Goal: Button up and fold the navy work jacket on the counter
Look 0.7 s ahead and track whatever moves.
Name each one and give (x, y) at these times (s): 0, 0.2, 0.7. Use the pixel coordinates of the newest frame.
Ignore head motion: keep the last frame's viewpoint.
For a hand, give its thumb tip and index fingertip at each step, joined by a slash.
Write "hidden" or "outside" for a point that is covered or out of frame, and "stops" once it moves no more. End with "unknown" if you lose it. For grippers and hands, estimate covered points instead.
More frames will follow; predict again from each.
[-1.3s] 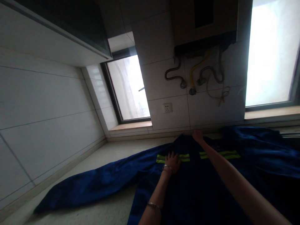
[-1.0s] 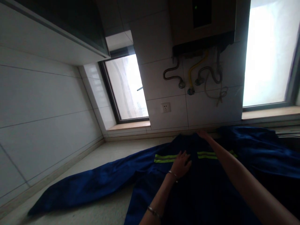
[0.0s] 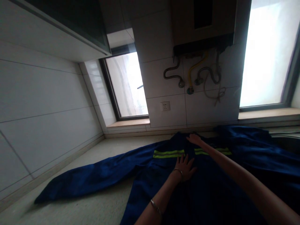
left hand: (197, 169)/(194, 158) (196, 167)/(193, 158) (164, 145)/(166, 141)
right hand: (188, 138)/(190, 139) (189, 137)/(190, 138) (172, 142)/(172, 139)

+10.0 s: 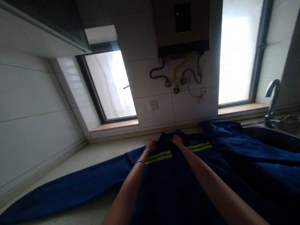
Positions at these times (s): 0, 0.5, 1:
left hand: (157, 144)/(158, 142) (154, 142)/(153, 142) (163, 152)/(161, 147)
right hand: (171, 140)/(174, 139) (176, 140)/(175, 137) (181, 146)/(183, 140)

